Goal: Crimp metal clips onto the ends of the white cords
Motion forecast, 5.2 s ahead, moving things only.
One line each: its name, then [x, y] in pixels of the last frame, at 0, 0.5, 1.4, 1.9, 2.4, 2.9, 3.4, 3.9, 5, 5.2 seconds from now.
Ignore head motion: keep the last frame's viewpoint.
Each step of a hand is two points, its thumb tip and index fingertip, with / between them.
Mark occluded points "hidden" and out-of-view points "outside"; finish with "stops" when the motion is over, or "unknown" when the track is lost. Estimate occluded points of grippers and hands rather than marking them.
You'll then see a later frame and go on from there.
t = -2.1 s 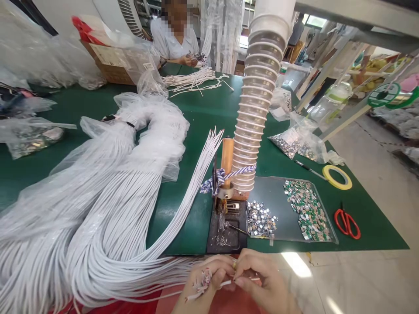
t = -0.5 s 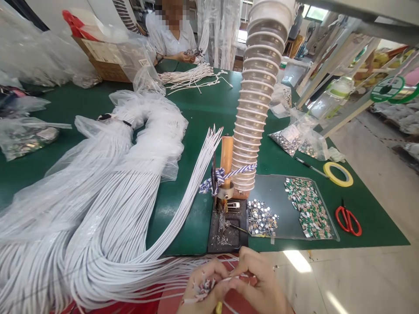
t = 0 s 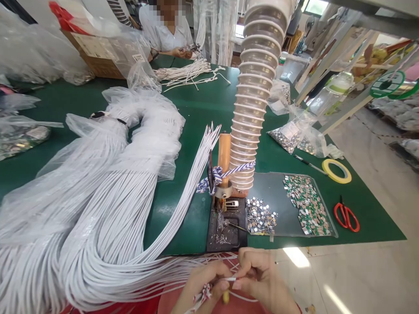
bunch of white cords: [204, 293] [188, 279] [191, 265] [192, 263] [195, 260] [197, 261] [196, 266] [196, 264] [193, 251] [195, 251]
small yellow holder tool: [226, 297] [222, 256] [220, 246] [219, 243] [219, 240] stops
small metal clip: hidden [274, 214] [223, 249] [223, 242] [224, 241] [223, 239] stops
left hand: [228, 278]/[231, 286] [218, 261]/[225, 261] [216, 251]/[220, 259] [212, 246]/[214, 259] [212, 244]/[216, 253] [212, 241]/[216, 253] [211, 244]/[215, 255] [211, 245]/[215, 257] [212, 240]/[215, 251] [212, 241]/[215, 252]
right hand: [229, 280]/[236, 287] [279, 215]/[279, 218] [225, 247]/[225, 253] [230, 240]/[227, 249] [249, 233]/[243, 249] [229, 241]/[232, 250] [228, 242]/[231, 251] [227, 245]/[229, 256] [225, 241]/[229, 253] [226, 241]/[228, 252]

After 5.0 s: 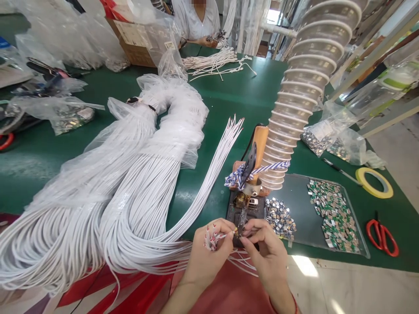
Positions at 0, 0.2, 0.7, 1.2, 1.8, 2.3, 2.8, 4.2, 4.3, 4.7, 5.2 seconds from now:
bunch of white cords: [212, 240] [213, 240] [211, 242] [214, 264] [231, 271] [229, 278] [210, 265] [208, 258] [211, 263] [213, 259] [215, 252]
small yellow holder tool: [235, 232] [235, 233] [234, 235] [249, 252] hidden hidden [232, 283] [239, 249] [240, 251] [238, 247] [238, 238]
small metal clip: hidden hidden hidden hidden hidden hidden hidden [261, 238] [244, 253] [241, 250] [243, 242]
left hand: [230, 233]/[233, 245] [230, 234]/[233, 245] [229, 236]/[232, 247] [240, 253]/[248, 266] [256, 292]/[256, 271] [262, 297]/[255, 287] [241, 259]/[237, 274] [237, 251]/[239, 261] [238, 254]/[240, 265] [233, 249]/[233, 262] [231, 240]/[234, 253]
right hand: [244, 236]/[247, 249] [243, 237]/[246, 248] [242, 241]/[246, 252] [269, 275]/[263, 278] [235, 274]/[234, 285] [242, 276]/[242, 287] [246, 267]/[244, 267] [264, 236]/[262, 239] [250, 247]/[249, 253] [243, 250]/[240, 255] [257, 242]/[249, 243]

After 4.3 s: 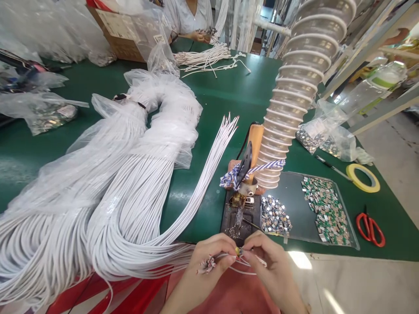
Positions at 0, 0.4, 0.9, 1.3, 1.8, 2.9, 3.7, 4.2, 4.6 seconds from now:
bunch of white cords: [208, 264] [210, 260] [212, 253] [215, 248] [214, 253] [214, 242] [213, 241] [215, 241] [217, 241]
small yellow holder tool: [237, 250] [235, 247] [235, 238] [233, 232] [234, 232] [232, 231] [232, 232] [233, 236] [234, 236]
small metal clip: [241, 252] [238, 249] [240, 241] [238, 235] [237, 235] [236, 234] [237, 234] [238, 237] [238, 239]
left hand: [235, 254]/[237, 265] [230, 249]/[230, 262] [228, 240]/[231, 253] [227, 234]/[230, 246] [227, 235]/[231, 246] [226, 233]/[227, 246] [227, 234]/[228, 245] stops
right hand: [247, 246]/[246, 252] [240, 249]/[237, 255] [254, 240]/[246, 242] [243, 239]/[247, 248] [240, 237]/[242, 246] [239, 238]/[241, 249] [242, 240]/[245, 249] [263, 249]/[253, 259] [246, 242]/[247, 250]

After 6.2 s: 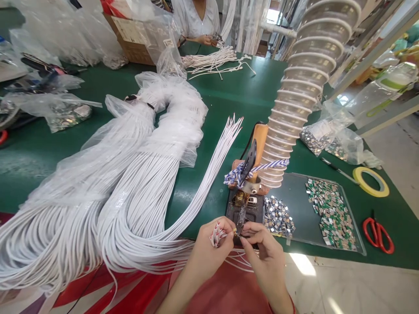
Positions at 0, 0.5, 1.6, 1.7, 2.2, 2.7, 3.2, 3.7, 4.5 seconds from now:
bunch of white cords: [217, 235] [218, 235] [213, 273] [213, 276] [215, 278] [218, 280] [218, 284] [211, 272] [207, 292]
small yellow holder tool: [234, 231] [235, 230] [238, 264] [240, 268] [237, 281] [235, 295] [232, 295] [231, 280] [229, 303]
small metal clip: [238, 234] [239, 232] [242, 266] [242, 270] hidden hidden hidden hidden hidden
left hand: [232, 233]/[230, 242] [231, 232]/[230, 242] [239, 264]/[237, 276] [239, 267]/[239, 277] unknown
right hand: [245, 238]/[244, 247] [245, 235]/[245, 245] [245, 263]/[243, 260] [244, 266]/[239, 260] [251, 291]/[246, 271] [242, 272]/[242, 279] [245, 263]/[248, 275] [247, 256]/[246, 272] [283, 229]/[284, 235]

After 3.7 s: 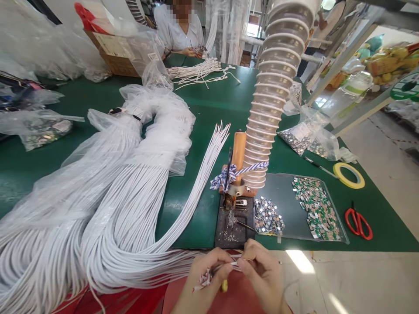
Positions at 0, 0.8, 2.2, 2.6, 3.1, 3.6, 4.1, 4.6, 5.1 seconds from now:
bunch of white cords: [204, 279] [201, 300] [200, 274] [205, 273] [205, 274] [209, 271] [208, 257] stops
small yellow holder tool: [225, 285] [223, 309] [230, 253] [230, 251] [230, 251] [229, 249] [226, 236] stops
small metal clip: hidden [271, 229] [235, 256] [234, 255] [234, 254] [233, 250] [231, 238] stops
left hand: [233, 262]/[232, 275] [228, 286]/[238, 302] [232, 263]/[232, 273] [229, 256]/[228, 272] [226, 256]/[227, 270] [225, 254]/[227, 267] [221, 242]/[224, 253] stops
right hand: [238, 259]/[239, 275] [273, 228]/[274, 234] [237, 253]/[238, 259] [235, 253]/[237, 258] [236, 252]/[237, 258] [238, 248]/[234, 249] [241, 240]/[244, 248] [236, 239]/[236, 248] [234, 242]/[234, 249]

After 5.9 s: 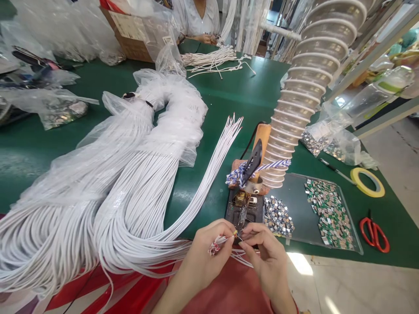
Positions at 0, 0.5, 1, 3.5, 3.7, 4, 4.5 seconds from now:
bunch of white cords: [216, 246] [217, 239] [218, 238] [215, 284] [214, 274] [232, 274] [219, 286]
small yellow holder tool: [235, 233] [235, 228] [236, 230] outside [225, 302] [241, 307] [247, 257]
left hand: [231, 235]/[233, 249] [230, 230]/[234, 243] [231, 233]/[234, 243] [247, 302]/outside [242, 275]/[235, 303] [260, 281]/[248, 300] [246, 271]/[250, 274]

